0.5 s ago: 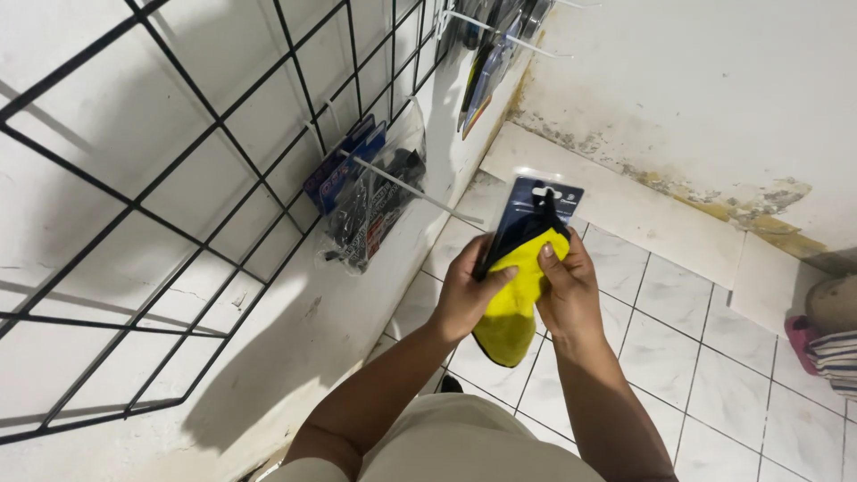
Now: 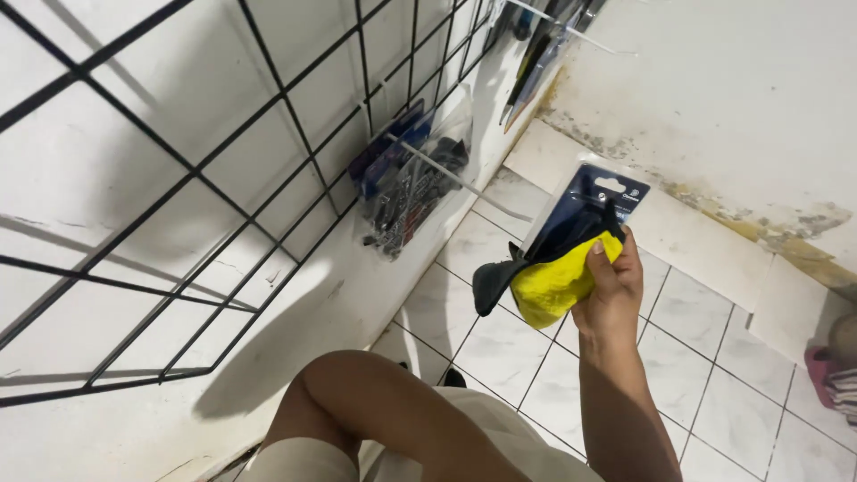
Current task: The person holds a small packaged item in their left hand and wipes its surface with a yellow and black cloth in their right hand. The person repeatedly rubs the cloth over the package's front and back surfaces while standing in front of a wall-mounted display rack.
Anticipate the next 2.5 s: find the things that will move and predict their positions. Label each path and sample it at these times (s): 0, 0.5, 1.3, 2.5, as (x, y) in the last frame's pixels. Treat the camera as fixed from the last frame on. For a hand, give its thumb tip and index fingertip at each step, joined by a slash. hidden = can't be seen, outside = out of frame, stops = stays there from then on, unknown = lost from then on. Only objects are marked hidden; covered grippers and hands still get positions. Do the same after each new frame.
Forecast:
blue blister package: (583, 214) (583, 218) (588, 224) (561, 227)
yellow and black cloth: (556, 278) (551, 288) (539, 292) (567, 268)
left hand: (524, 366)/(514, 313) (536, 431)/(557, 374) (487, 264)/(515, 243) (542, 285)/(541, 269)
right hand: (600, 244)/(598, 230) (597, 245)/(599, 228) (592, 262)/(611, 232) (561, 262)/(577, 253)

